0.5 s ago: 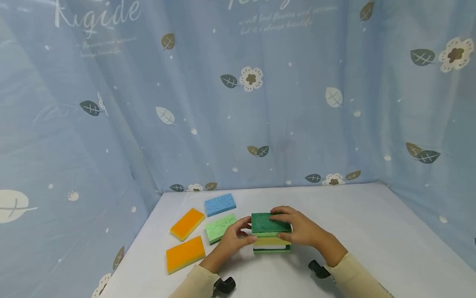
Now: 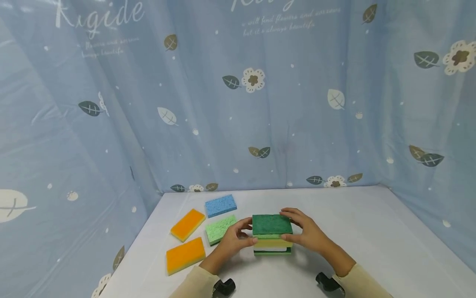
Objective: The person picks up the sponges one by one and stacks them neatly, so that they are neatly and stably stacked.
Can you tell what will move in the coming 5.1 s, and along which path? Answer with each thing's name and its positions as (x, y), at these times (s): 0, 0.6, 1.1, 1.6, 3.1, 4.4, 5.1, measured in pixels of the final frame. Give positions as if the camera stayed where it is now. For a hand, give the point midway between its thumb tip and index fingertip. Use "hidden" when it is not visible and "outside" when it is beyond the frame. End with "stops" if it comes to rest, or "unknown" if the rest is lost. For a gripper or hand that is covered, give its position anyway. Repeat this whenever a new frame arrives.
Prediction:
light green sponge: (222, 228) (222, 228) (222, 228) (226, 228) (230, 209) (264, 214) (271, 218)
left hand: (254, 230) (240, 224) (225, 226) (221, 232) (221, 214) (256, 218) (264, 223)

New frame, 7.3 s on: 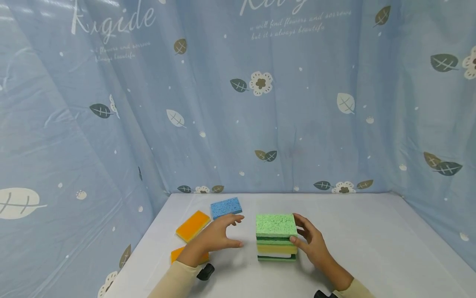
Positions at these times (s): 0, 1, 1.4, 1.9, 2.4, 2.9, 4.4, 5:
orange sponge: (188, 257) (188, 257) (191, 255) (193, 253) (206, 242) (219, 228) (252, 215) (263, 216)
left hand: (243, 233) (196, 253) (187, 260) (188, 258) (201, 246) (214, 233) (247, 217) (258, 218)

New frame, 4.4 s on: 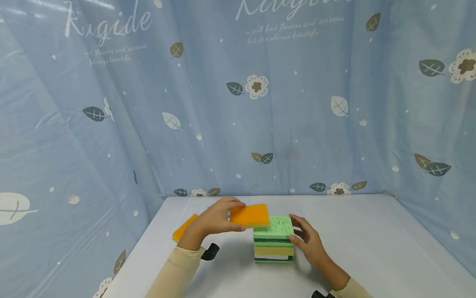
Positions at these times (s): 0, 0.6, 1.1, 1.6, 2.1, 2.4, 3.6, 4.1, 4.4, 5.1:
orange sponge: (249, 216) (260, 217) (269, 218) (273, 222) stops
left hand: (244, 219) (255, 219) (265, 221) (268, 224) (269, 225) (269, 226) (268, 225) (246, 228) (222, 231) (190, 231)

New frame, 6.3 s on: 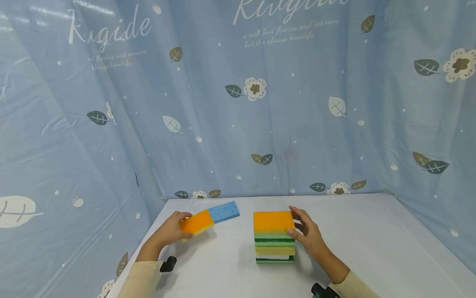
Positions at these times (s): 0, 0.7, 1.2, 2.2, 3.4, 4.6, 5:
orange sponge: (196, 224) (210, 217) (218, 214) (238, 211) (267, 210) (274, 216) (275, 217)
left hand: (190, 229) (204, 221) (211, 217) (232, 213) (261, 213) (268, 219) (269, 220)

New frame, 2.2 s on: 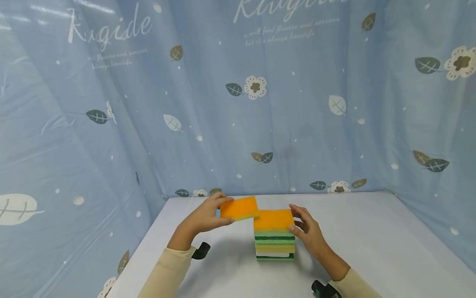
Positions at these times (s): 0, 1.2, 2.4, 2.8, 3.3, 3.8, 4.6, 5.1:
orange sponge: (239, 209) (267, 209) (274, 215) stops
blue sponge: (219, 213) (219, 213) (219, 213) (219, 213) (219, 213) (219, 213) (219, 213) (230, 210)
left hand: (232, 212) (261, 212) (268, 218) (269, 218) (268, 218) (258, 216) (230, 208) (219, 210)

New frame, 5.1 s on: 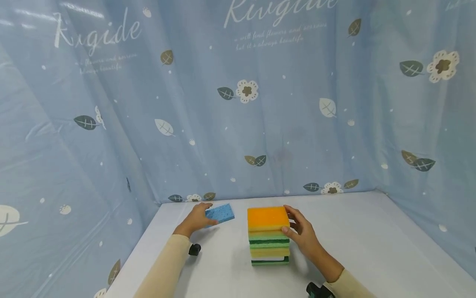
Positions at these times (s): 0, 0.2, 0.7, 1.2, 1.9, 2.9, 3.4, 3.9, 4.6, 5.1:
blue sponge: (220, 214) (219, 214) (218, 214) (215, 214) (220, 210) (233, 198) (243, 196) (256, 200) (268, 208) (268, 210)
left hand: (213, 215) (211, 219) (209, 219) (208, 219) (213, 215) (227, 204) (236, 202) (248, 206) (257, 209) (257, 212)

